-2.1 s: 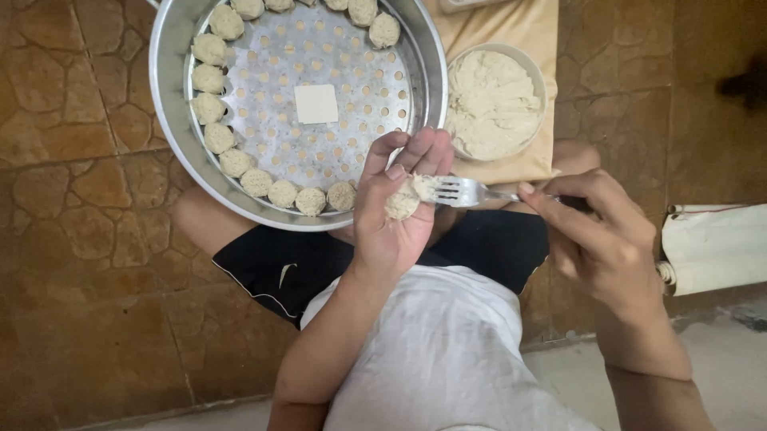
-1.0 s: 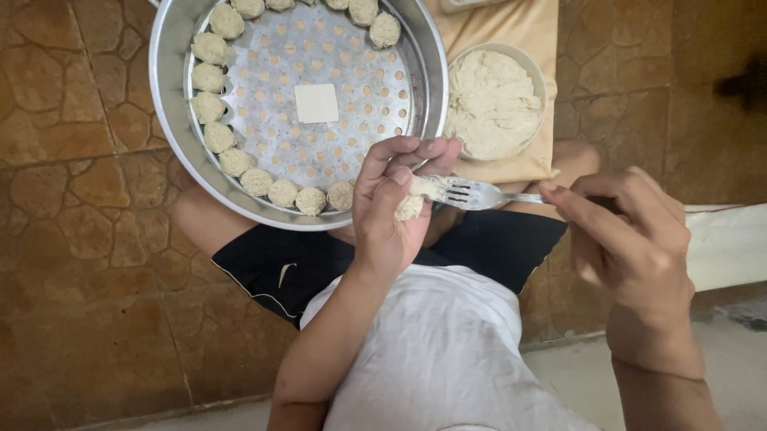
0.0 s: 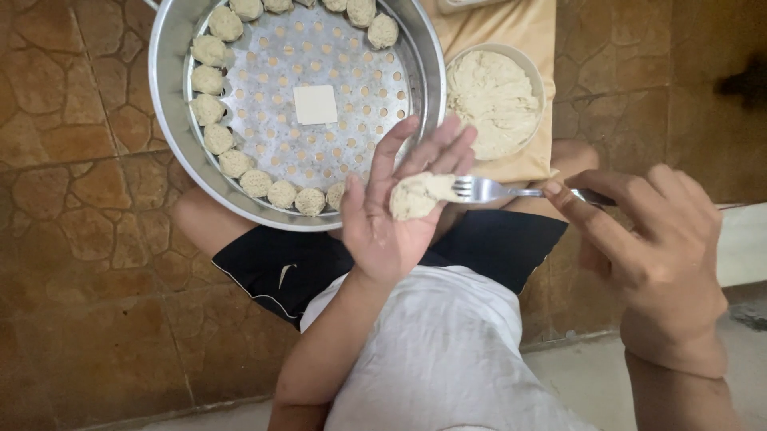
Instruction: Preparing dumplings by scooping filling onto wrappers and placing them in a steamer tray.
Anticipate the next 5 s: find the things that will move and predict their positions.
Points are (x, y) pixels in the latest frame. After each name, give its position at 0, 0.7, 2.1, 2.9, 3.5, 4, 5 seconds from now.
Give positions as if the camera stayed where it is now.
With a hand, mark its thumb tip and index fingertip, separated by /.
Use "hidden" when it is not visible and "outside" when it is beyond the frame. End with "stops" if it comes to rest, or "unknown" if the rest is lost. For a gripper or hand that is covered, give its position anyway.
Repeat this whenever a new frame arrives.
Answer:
metal fork: (518, 192) (513, 194) (493, 207) (499, 208) (486, 212) (513, 204) (498, 200)
dumpling with pale filling: (415, 196) (412, 198) (405, 195) (407, 191) (405, 189) (408, 192) (398, 190)
left hand: (356, 174)/(412, 120) (409, 178)/(405, 139) (388, 165)/(403, 128) (398, 166)/(403, 129) (396, 160)/(402, 130) (400, 165)/(406, 133) (330, 164)/(394, 132)
right hand: (583, 199)/(553, 186) (581, 198)/(555, 196) (541, 226)/(508, 199) (551, 217)/(520, 201) (541, 209)/(503, 200) (559, 209)/(534, 194) (533, 208)/(517, 191)

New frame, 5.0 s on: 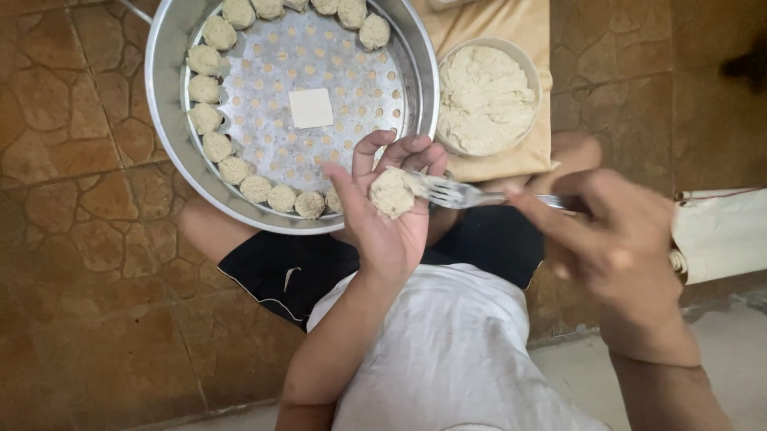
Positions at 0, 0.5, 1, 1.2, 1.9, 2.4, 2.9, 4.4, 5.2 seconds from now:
metal fork: (494, 198) (487, 196) (479, 202) (475, 202) (465, 217) (466, 214) (482, 210) (477, 214) (491, 201)
left hand: (323, 168)/(386, 134) (358, 163)/(370, 121) (379, 165)/(376, 122) (373, 163)/(376, 123) (344, 162)/(375, 128) (341, 174)/(383, 109) (383, 158)/(379, 118) (375, 161)/(368, 122) (355, 156)/(399, 103)
right hand: (529, 205)/(512, 189) (533, 218)/(507, 189) (524, 218)/(493, 192) (524, 206)/(491, 192) (517, 227)/(484, 208) (510, 226)/(484, 205) (531, 217)/(504, 202) (517, 228)/(501, 209) (537, 196)/(512, 190)

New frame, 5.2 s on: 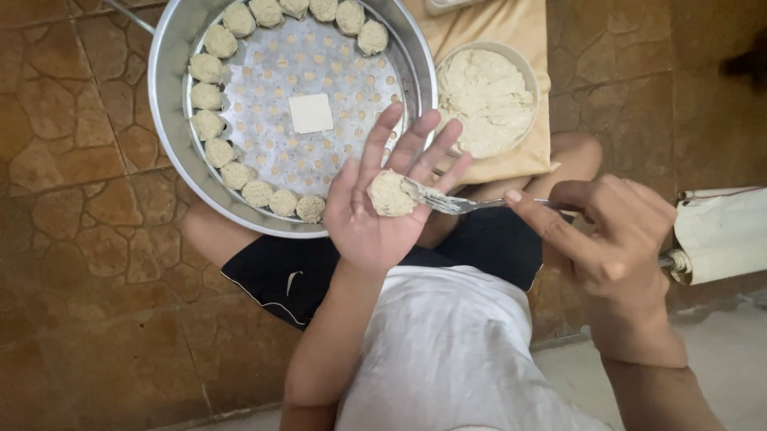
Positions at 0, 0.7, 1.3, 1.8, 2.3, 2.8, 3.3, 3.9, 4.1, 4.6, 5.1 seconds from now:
metal fork: (489, 204) (472, 207) (477, 210) (482, 213) (473, 207) (481, 206) (478, 204) (470, 207) (493, 200) (487, 198) (480, 201)
left hand: (353, 161)/(396, 108) (395, 156)/(399, 132) (366, 154)/(384, 125) (378, 171)/(371, 117) (375, 172)/(368, 120) (368, 170)/(399, 135) (382, 159)/(393, 126) (390, 169)/(393, 129) (387, 165)/(389, 126) (387, 173)/(388, 124) (389, 172)/(390, 125)
right hand: (536, 199)/(510, 193) (522, 224)/(488, 196) (528, 228)/(496, 202) (528, 216)/(514, 210) (523, 222)/(490, 203) (525, 216)/(502, 198) (522, 228)/(493, 195) (514, 234)/(488, 200) (525, 217)/(521, 196) (529, 213)/(503, 191) (522, 223)/(498, 197)

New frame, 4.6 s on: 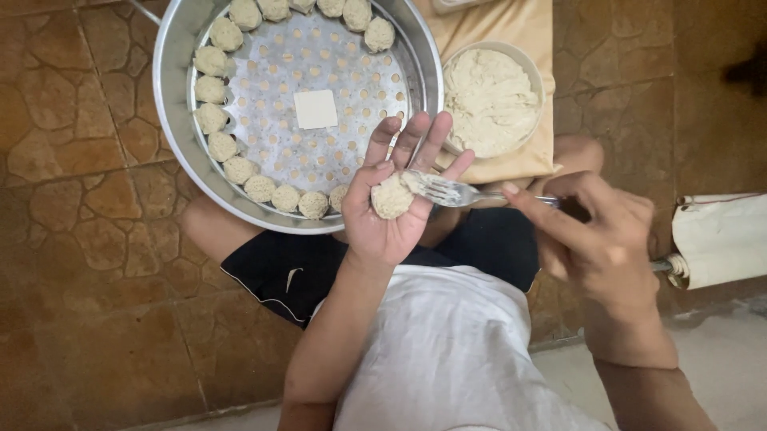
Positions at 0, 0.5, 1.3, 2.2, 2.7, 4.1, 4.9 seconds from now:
metal fork: (491, 196) (484, 199) (480, 202) (491, 198) (485, 196) (475, 204) (471, 208)
left hand: (391, 169)/(394, 119) (393, 168)/(396, 120) (396, 167)/(401, 122) (341, 147)/(395, 105) (384, 158)/(389, 119) (374, 153)/(405, 103) (381, 155)/(379, 118)
right hand: (533, 212)/(508, 190) (527, 223)/(503, 195) (524, 224)/(495, 194) (538, 215)/(511, 188) (524, 205)/(507, 193) (514, 214)/(499, 196) (516, 214)/(493, 200)

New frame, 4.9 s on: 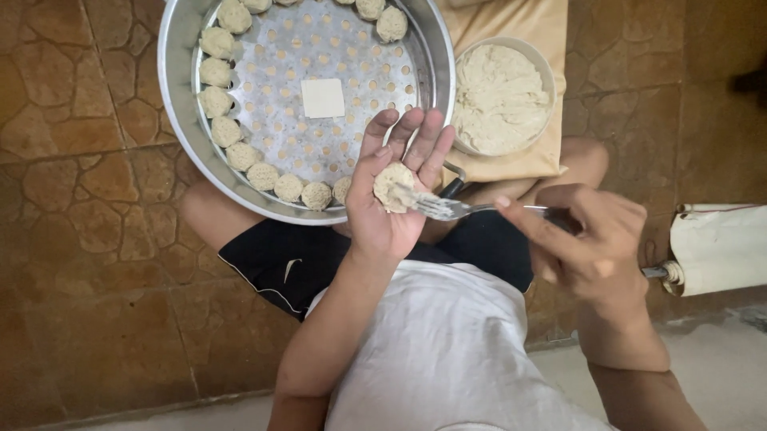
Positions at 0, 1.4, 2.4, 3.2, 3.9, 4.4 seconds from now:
metal fork: (479, 208) (499, 201) (533, 97) (511, 102) (538, 103) (551, 104)
dumpling with pale filling: (395, 188) (382, 189) (371, 173) stops
left hand: (391, 152)/(390, 114) (383, 156)/(381, 98) (360, 138)/(378, 106) (354, 139)/(373, 108) (357, 141)/(369, 108) (360, 138)/(374, 108)
right hand: (524, 216)/(502, 201) (544, 201)/(531, 191) (558, 102)/(558, 109) (532, 96)/(539, 100) (558, 99)/(563, 115) (576, 101)/(583, 104)

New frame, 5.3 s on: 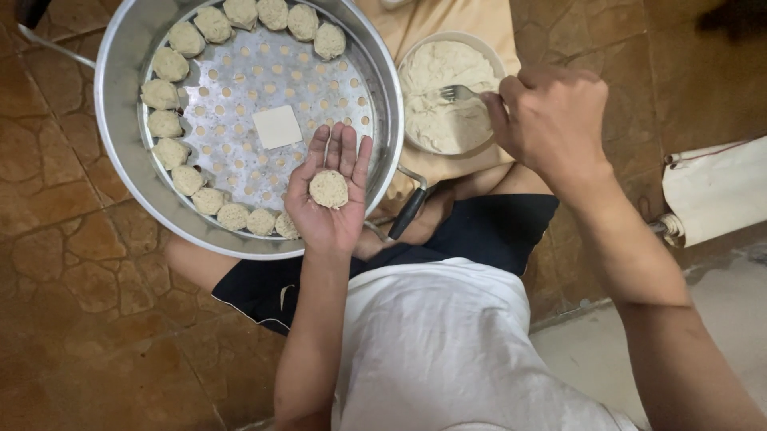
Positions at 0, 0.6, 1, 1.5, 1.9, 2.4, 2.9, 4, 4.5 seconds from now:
metal fork: (482, 97) (468, 103) (469, 108) (492, 91) (461, 151) (420, 173) (435, 178) (454, 190) (476, 194)
dumpling with pale filling: (328, 188) (325, 188) (325, 190) (326, 189) (353, 178) (366, 193) (365, 207) (359, 213) (376, 216)
left hand: (313, 159)/(323, 129) (309, 162)/(319, 128) (305, 161)/(314, 131) (306, 160)/(317, 129) (340, 142)/(349, 111) (356, 156)/(366, 121) (353, 165)/(361, 128) (351, 193)/(338, 127) (371, 196)/(368, 135)
right hand: (495, 87)/(518, 95) (480, 93)/(497, 97) (481, 107)/(495, 125) (505, 92)/(515, 110) (487, 151)/(479, 152) (445, 168)/(435, 162) (455, 167)/(442, 155) (497, 166)/(492, 164) (508, 163)/(495, 170)

